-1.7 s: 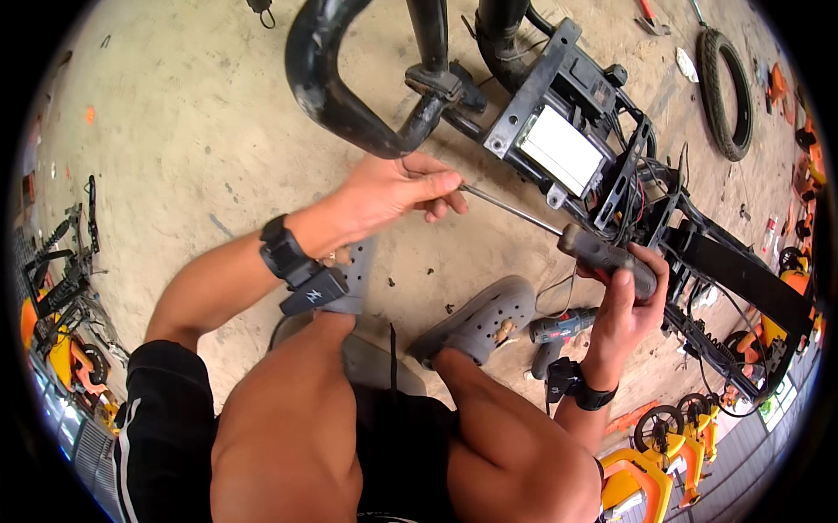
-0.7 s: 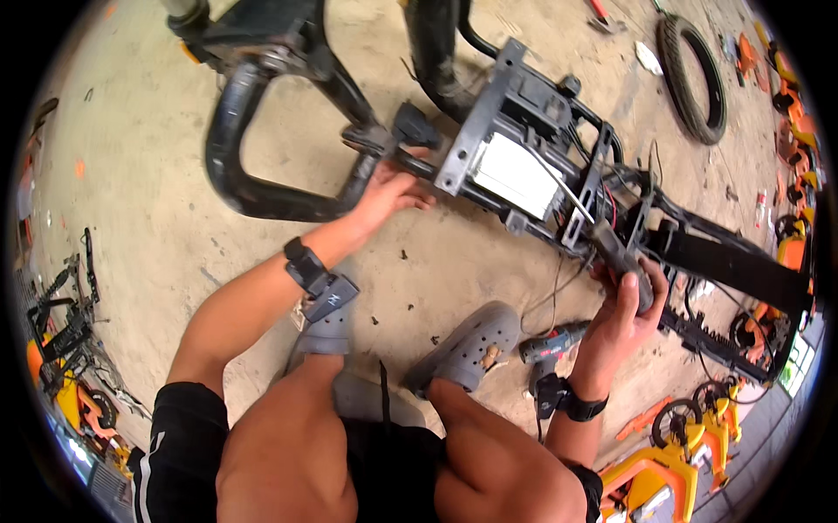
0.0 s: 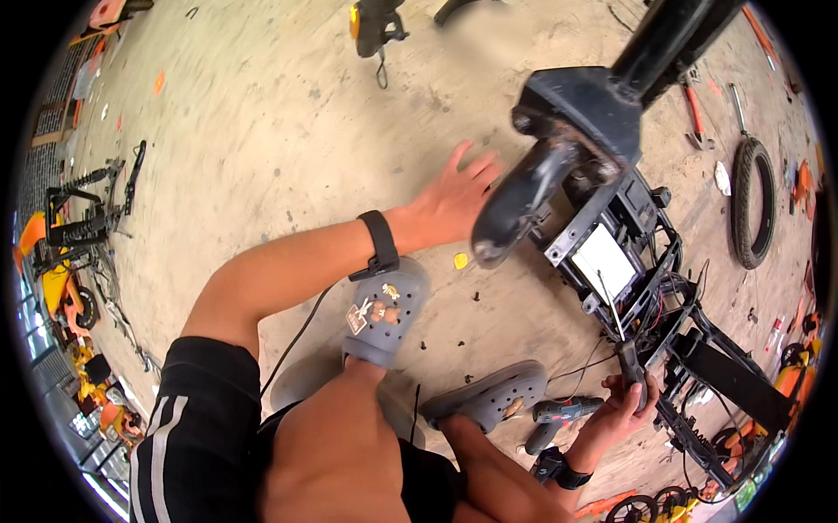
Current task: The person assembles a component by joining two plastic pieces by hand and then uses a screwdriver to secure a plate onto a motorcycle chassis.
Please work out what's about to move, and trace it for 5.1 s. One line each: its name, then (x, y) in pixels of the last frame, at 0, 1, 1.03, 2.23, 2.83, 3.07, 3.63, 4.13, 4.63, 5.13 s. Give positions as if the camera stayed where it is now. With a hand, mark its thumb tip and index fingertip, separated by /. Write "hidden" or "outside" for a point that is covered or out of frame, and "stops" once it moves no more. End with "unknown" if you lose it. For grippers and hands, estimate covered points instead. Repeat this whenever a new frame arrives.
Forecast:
screwdriver with black and red handle: (626, 348) (603, 357) (600, 358) (590, 377) (590, 371) (573, 349) (578, 323) (540, 339) (601, 370) (607, 499)
left hand: (490, 216)/(509, 188) (508, 294)/(517, 288) (506, 295)/(515, 290) (424, 304)/(423, 303) (223, 343)/(231, 339) (171, 461)/(183, 451) unknown
right hand: (639, 384)/(647, 370) (625, 395)/(640, 376) (624, 396)/(637, 376) (596, 412)/(595, 390) (581, 406)/(586, 379) (561, 385)/(566, 359) (561, 353)/(584, 333) (531, 370)/(550, 352) (563, 392)/(589, 377) (585, 498)/(620, 504)

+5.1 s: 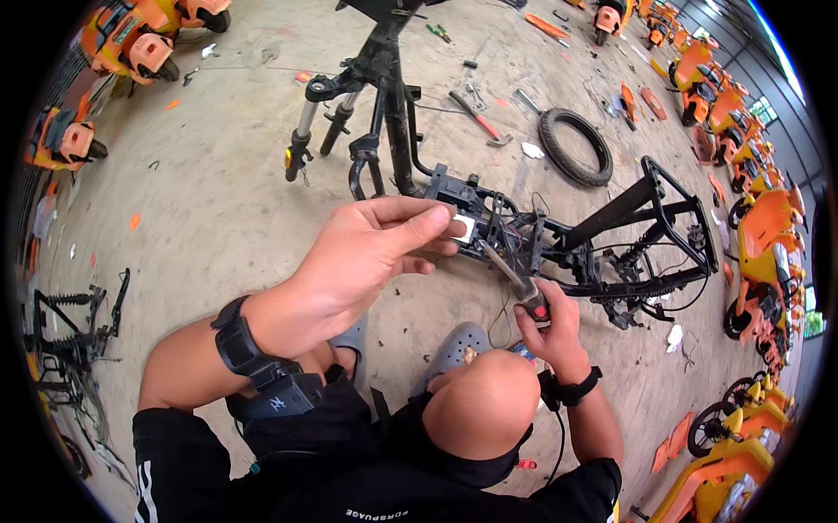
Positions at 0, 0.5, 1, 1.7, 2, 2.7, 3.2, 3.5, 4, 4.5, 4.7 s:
screwdriver with black and red handle: (522, 289) (516, 289) (526, 306) (538, 307) (546, 281) (569, 235) (503, 230) (486, 219) (471, 208) (467, 197) (463, 194)
small dark screw: (422, 224) (443, 234) (438, 246) (446, 247) (444, 230) (504, 195) (441, 222) (433, 223) (428, 216) (424, 213) (424, 211)
left hand: (440, 209)/(453, 215) (434, 215)/(454, 231) (428, 226)/(443, 239) (433, 232)/(456, 236) (432, 207)/(466, 215) (272, 205)/(286, 207) (394, 248)/(403, 252) (398, 223)/(420, 234) (394, 220)/(423, 232) stops
right hand: (516, 307)/(530, 280) (525, 316)/(532, 281) (535, 344)/(538, 298) (563, 341)/(556, 305) (591, 301)/(576, 285) (604, 249)/(599, 236) (524, 224)/(535, 216) (506, 213)/(518, 201) (490, 203)/(500, 187) (469, 199)/(474, 177) (465, 197)/(470, 174)

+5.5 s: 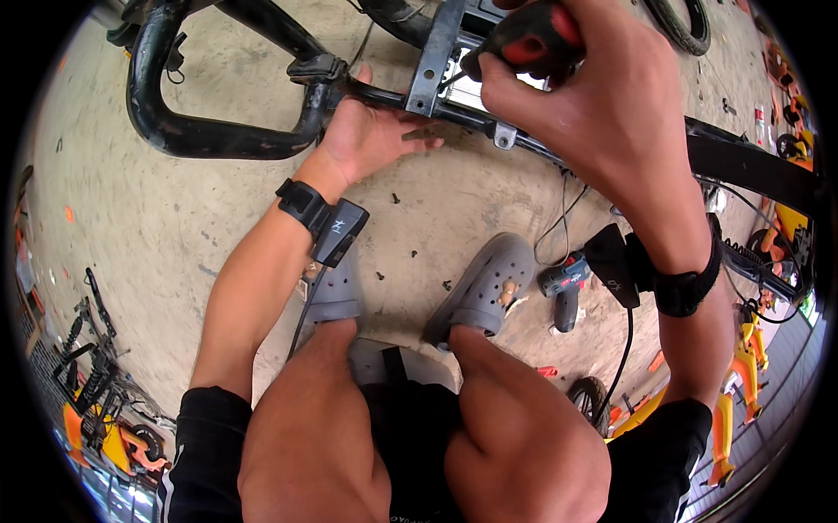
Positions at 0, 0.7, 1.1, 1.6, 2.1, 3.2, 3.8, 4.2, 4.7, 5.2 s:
screwdriver with black and red handle: (487, 58) (488, 43) (485, 52) (477, 67) (481, 68) (541, 78) (521, 75) (527, 80) (518, 70) (505, 61)
small dark screw: (441, 88) hidden hidden (440, 96) (437, 91) (460, 75) (476, 86) (476, 87) (477, 87) hidden
left hand: (369, 65)/(430, 90) (373, 63)/(431, 89) (375, 64)/(430, 80) (375, 53)/(445, 86) (374, 56)/(434, 82) (403, 90)/(415, 86) (403, 91)/(406, 90) (399, 95)/(401, 93) (401, 86)/(405, 83) (401, 85)/(410, 87)
right hand: (507, 65)/(529, 5) (488, 66)/(513, 12) (491, 67)/(518, 16) (507, 51)/(535, 13) (511, 61)/(542, 15) (592, 98)/(625, 69) (552, 68)/(590, 52) (570, 67)/(598, 57) (547, 48)/(586, 44) (536, 60)/(574, 34)

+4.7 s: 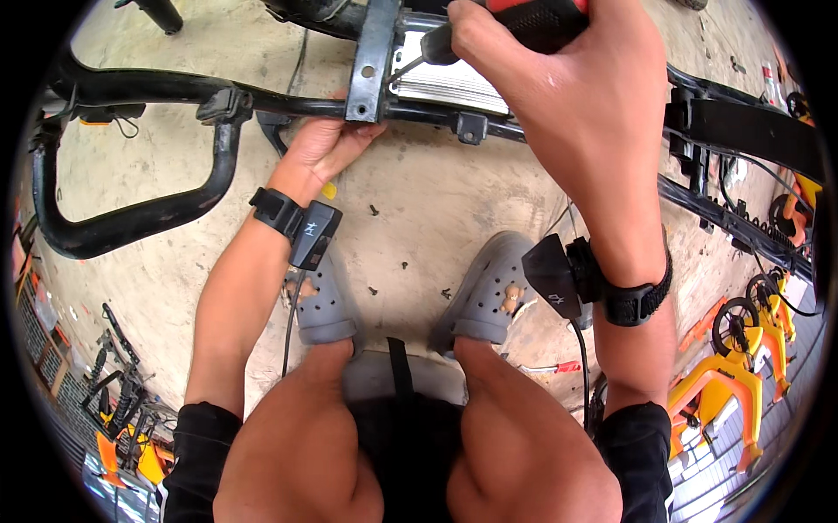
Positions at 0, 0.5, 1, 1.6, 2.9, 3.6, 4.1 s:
screwdriver with black and red handle: (443, 43) (410, 36) outside outside (326, 52) (282, 85) (313, 85)
left hand: (359, 87)/(364, 83) (360, 85)/(370, 86) (335, 62)/(372, 88) (339, 63)/(377, 96) (378, 106)/(402, 100) (376, 99)/(396, 96) (376, 96)/(398, 95)
right hand: (474, 3)/outside (455, 22)/outside (430, 39)/outside (394, 33)/outside outside (321, 36)/outside (348, 11)/outside

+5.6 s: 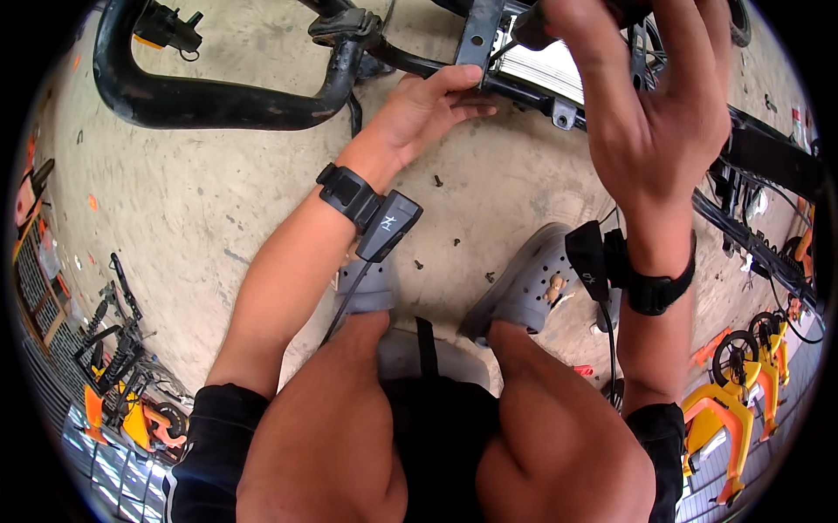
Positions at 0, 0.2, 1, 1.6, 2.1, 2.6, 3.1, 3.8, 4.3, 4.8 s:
screwdriver with black and red handle: (530, 29) (521, 22) (534, 20) (502, 33) (538, 19) (531, 5) outside outside outside (535, 7)
left hand: (473, 68)/(487, 72) (472, 70)/(485, 72) (474, 70)/(486, 72) (474, 66)/(489, 67) (473, 71)/(487, 77) (430, 177)/(449, 140) (643, 27)/outside unknown
right hand: (546, 38)/outside outside outside outside (572, 19)/outside (573, 4)/outside (577, 13)/outside (539, 28)/outside (564, 6)/outside (545, 33)/outside

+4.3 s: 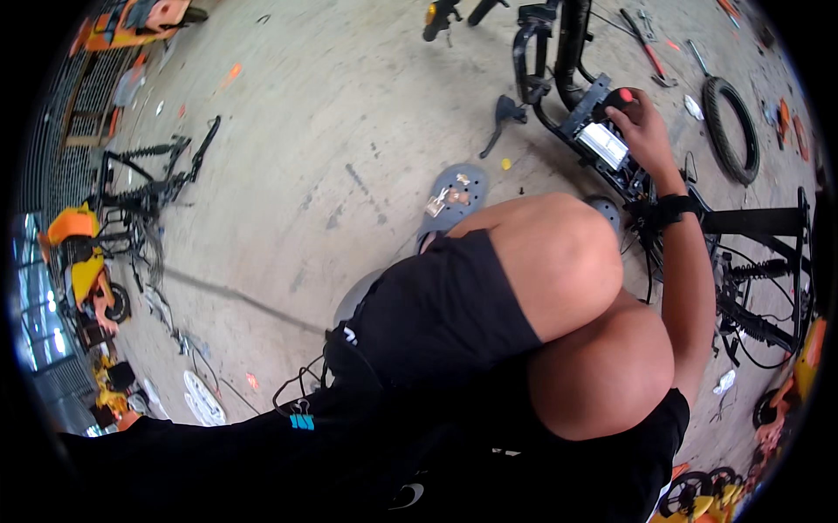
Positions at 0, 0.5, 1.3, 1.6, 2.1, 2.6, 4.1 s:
screwdriver with black and red handle: (611, 106) (600, 106) (595, 105) (593, 104) (631, 103) (619, 89) hidden
right hand: (610, 108)/(618, 94) (600, 114)/(615, 99) (597, 105)/(612, 88) (609, 107)/(617, 88) (602, 113)/(614, 102) (601, 110)/(609, 96) (592, 109)/(600, 100)

